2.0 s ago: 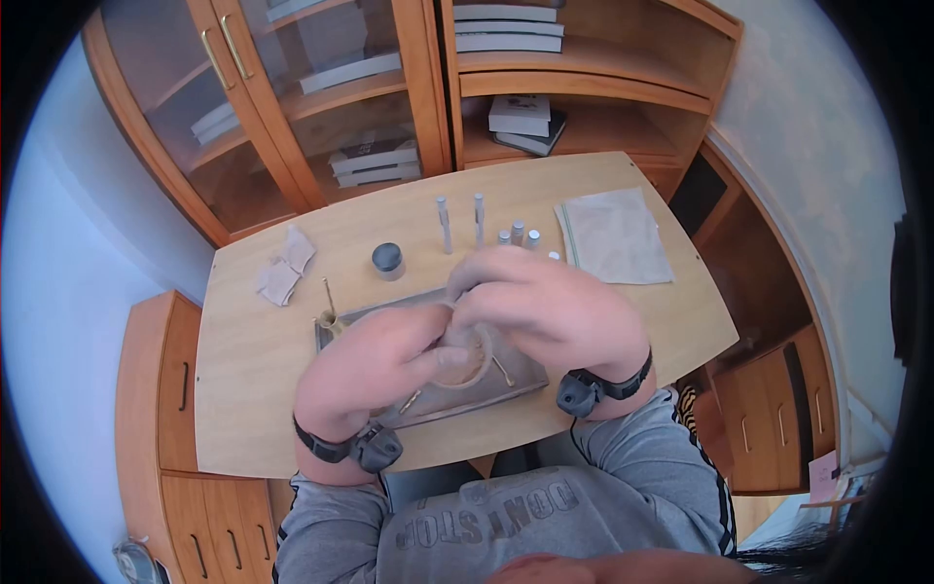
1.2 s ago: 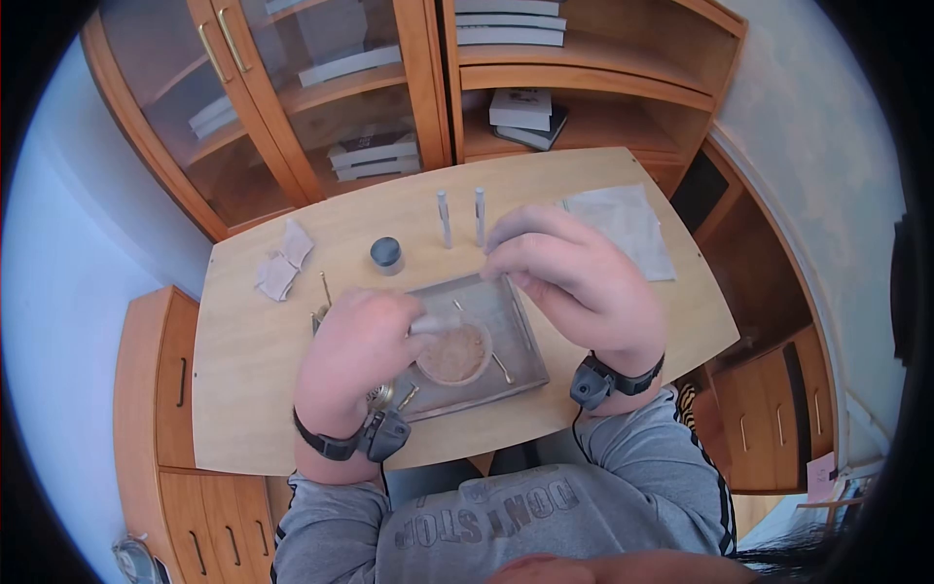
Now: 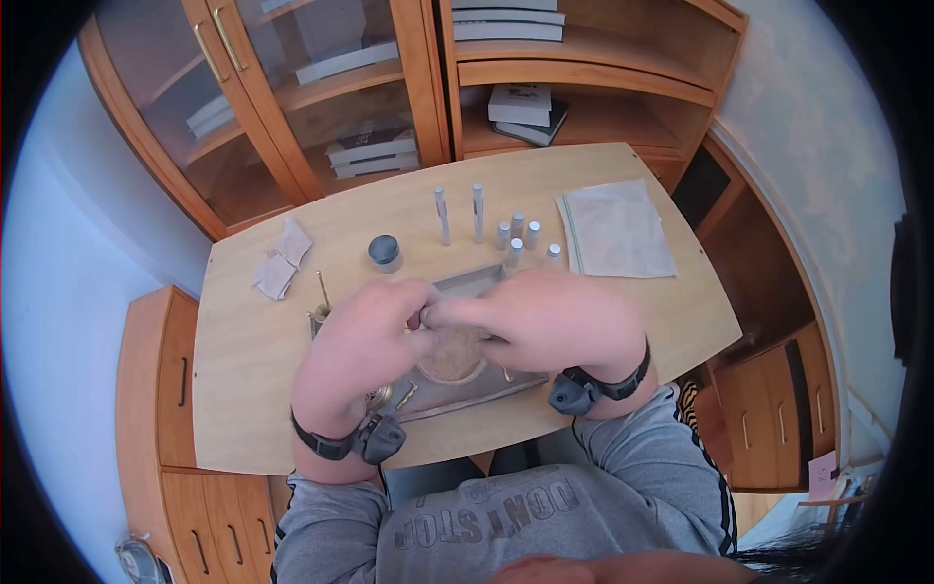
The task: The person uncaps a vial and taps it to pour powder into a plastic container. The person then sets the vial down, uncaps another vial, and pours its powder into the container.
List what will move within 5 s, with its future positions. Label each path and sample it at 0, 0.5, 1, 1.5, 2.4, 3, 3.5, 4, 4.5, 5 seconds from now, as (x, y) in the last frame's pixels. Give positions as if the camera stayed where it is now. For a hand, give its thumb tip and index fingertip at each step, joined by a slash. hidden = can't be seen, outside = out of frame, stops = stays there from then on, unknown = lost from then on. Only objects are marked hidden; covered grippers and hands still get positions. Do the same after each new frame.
right hand: (490, 344)/(453, 316) (473, 332)/(432, 294) (470, 322)/(430, 284) (468, 321)/(431, 279) (472, 326)/(430, 289) (484, 338)/(448, 309) (477, 327)/(453, 314) (483, 328)/(465, 317) (474, 324)/(447, 301) (468, 316)/(442, 279)

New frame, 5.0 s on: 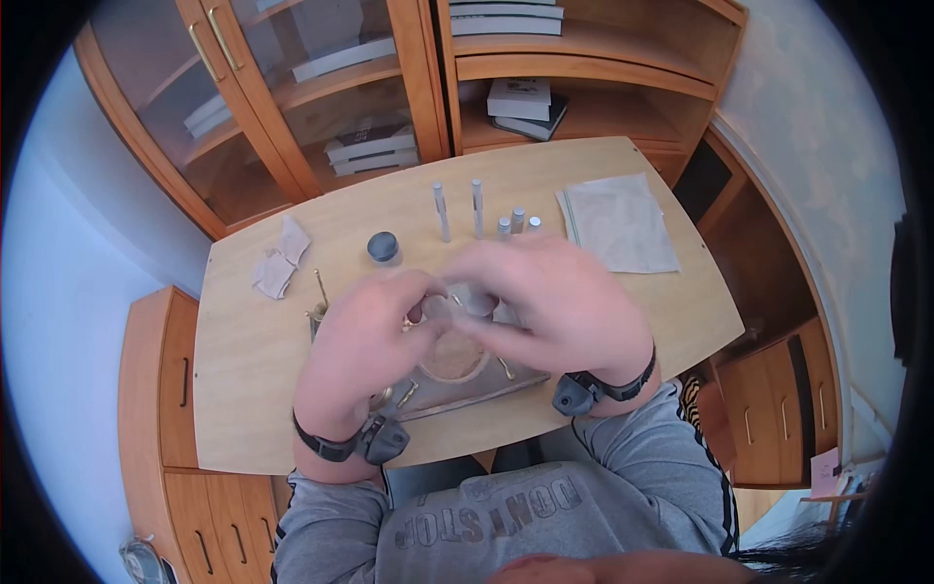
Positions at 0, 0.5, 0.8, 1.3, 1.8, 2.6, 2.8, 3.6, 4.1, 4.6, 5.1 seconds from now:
left hand: (441, 321)/(437, 298) (443, 322)/(430, 300) (442, 320)/(433, 296) (436, 321)/(426, 298) (440, 320)/(432, 292) (431, 315)/(420, 293) (430, 319)/(419, 296) (427, 322)/(422, 302) (427, 324)/(419, 308) (430, 319)/(430, 294) (430, 322)/(429, 300)
right hand: (467, 316)/(439, 278) (479, 326)/(443, 297) (478, 312)/(437, 268) (473, 324)/(434, 288) (475, 329)/(443, 291) (466, 314)/(414, 275) (478, 331)/(433, 304) (481, 329)/(430, 300) (474, 329)/(425, 296) (481, 332)/(450, 302) (488, 308)/(442, 274)

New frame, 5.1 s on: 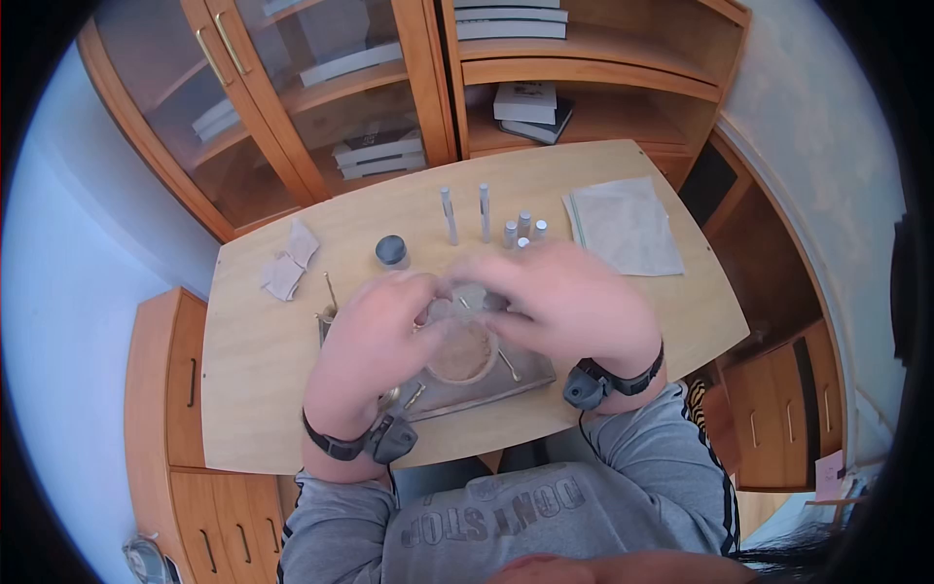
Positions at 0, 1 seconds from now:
right hand: (494, 310)/(450, 277) (504, 335)/(461, 310)

